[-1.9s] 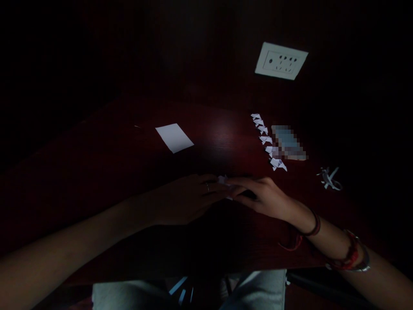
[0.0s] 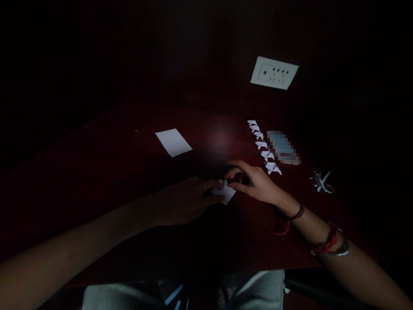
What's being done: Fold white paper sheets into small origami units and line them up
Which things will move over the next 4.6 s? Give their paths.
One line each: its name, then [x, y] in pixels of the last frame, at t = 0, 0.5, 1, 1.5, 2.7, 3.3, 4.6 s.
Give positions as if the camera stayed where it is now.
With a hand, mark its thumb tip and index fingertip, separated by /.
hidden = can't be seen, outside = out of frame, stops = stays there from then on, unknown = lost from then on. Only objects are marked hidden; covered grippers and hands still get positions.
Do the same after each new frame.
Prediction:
left hand: [208, 205]/[225, 200] [215, 198]/[228, 193] [206, 194]/[224, 191] [207, 194]/[225, 190] [204, 189]/[227, 192] [214, 194]/[226, 188] [212, 206]/[228, 189]
right hand: [233, 184]/[227, 163] [232, 181]/[220, 164] [233, 185]/[222, 178] [233, 184]/[228, 184] [234, 184]/[223, 168] [231, 184]/[220, 166] [235, 183]/[222, 172]

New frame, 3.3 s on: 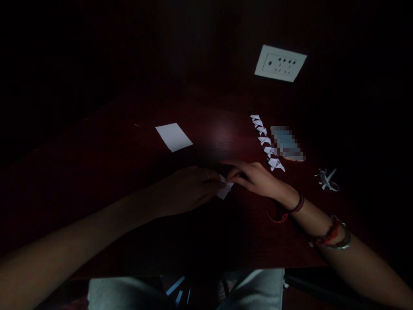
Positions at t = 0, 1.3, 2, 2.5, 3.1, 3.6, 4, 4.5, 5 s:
left hand: [214, 190]/[226, 185] [212, 203]/[228, 186] [208, 196]/[225, 190] [217, 207]/[221, 190] [220, 195]/[228, 190] [214, 195]/[224, 191] [216, 198]/[228, 191] [216, 197]/[228, 187] [214, 193]/[228, 189]
right hand: [232, 180]/[221, 161] [236, 180]/[222, 168] [240, 177]/[231, 168] [239, 187]/[228, 171] [230, 181]/[223, 157] [233, 183]/[223, 167] [233, 184]/[226, 178] [239, 188]/[228, 180] [241, 189]/[223, 173]

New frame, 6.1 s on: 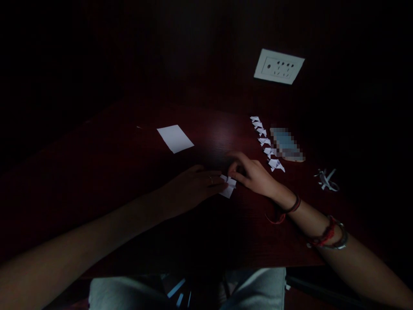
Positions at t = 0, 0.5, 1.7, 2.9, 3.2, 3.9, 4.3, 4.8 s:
small white folded origami unit: [228, 186] [228, 186] [223, 183] [222, 171] [228, 171] [224, 187] stops
left hand: [212, 188]/[227, 191] [205, 189]/[230, 186] [192, 181]/[227, 180] [222, 176]/[223, 155] [217, 173]/[222, 166] [213, 201]/[224, 194] [209, 208]/[225, 199] [208, 212]/[225, 197]
right hand: [233, 175]/[226, 155] [233, 173]/[224, 161] [240, 181]/[230, 157] [231, 177]/[231, 149] [240, 173]/[233, 154] [232, 203]/[218, 193] [231, 199]/[220, 188] [229, 193]/[222, 179]

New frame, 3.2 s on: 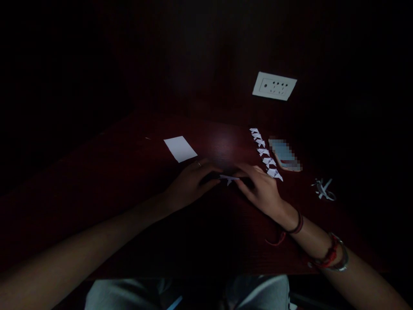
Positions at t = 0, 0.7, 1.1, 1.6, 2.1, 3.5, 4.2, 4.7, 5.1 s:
small white folded origami unit: [228, 179] [225, 194] [224, 195] [223, 193] [225, 192] [223, 194] [223, 193] stops
left hand: [219, 181]/[223, 175] [215, 208]/[225, 201] [211, 214]/[225, 206] [210, 218]/[225, 204] [210, 210]/[226, 205] [206, 205]/[228, 204] [206, 209]/[228, 204] [207, 208]/[229, 203] [199, 201]/[223, 204]
right hand: [239, 181]/[232, 164] [232, 210]/[219, 199] [231, 206]/[221, 195] [229, 201]/[223, 187] [233, 204]/[219, 197] [229, 193]/[221, 184] [226, 194]/[223, 182] [225, 192]/[227, 186] [237, 198]/[222, 197]

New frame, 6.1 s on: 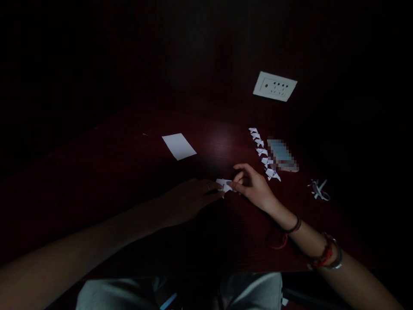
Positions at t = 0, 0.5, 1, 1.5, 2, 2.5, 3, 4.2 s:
small white folded origami unit: [225, 185] [224, 186] [227, 188] [227, 190] [225, 190] [227, 189] [227, 188] [239, 181]
left hand: [203, 201]/[225, 196] [207, 199]/[226, 196] [208, 200]/[226, 197] [207, 203]/[224, 199] [206, 202]/[226, 196] [205, 204]/[224, 198] [209, 197]/[227, 195] [207, 173]/[219, 173]
right hand: [231, 185]/[232, 170] [230, 189]/[224, 173] [233, 180]/[227, 169] [226, 183]/[223, 186] [231, 193]/[222, 192] [231, 193]/[225, 185] [233, 195]/[230, 175] [245, 188]/[237, 162]

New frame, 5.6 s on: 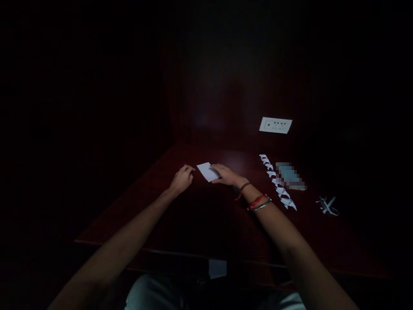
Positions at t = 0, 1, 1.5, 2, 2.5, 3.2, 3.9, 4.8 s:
white square paper sheet: [208, 172] [248, 200] [250, 205] [248, 208] [248, 208] [249, 208] [249, 207] [246, 202]
left hand: [197, 174]/[197, 169] [237, 188]/[240, 175] [232, 201]/[238, 195] [231, 201]/[236, 194] [233, 202]/[240, 194] [232, 202]/[239, 195] [233, 203]/[239, 195] [236, 212]/[242, 208]
right hand: [214, 182]/[211, 167] [248, 195]/[245, 180] [252, 194]/[244, 185] [250, 203]/[241, 202] [248, 204]/[240, 202] [250, 204]/[241, 202] [258, 211]/[254, 204] [251, 196]/[247, 192]

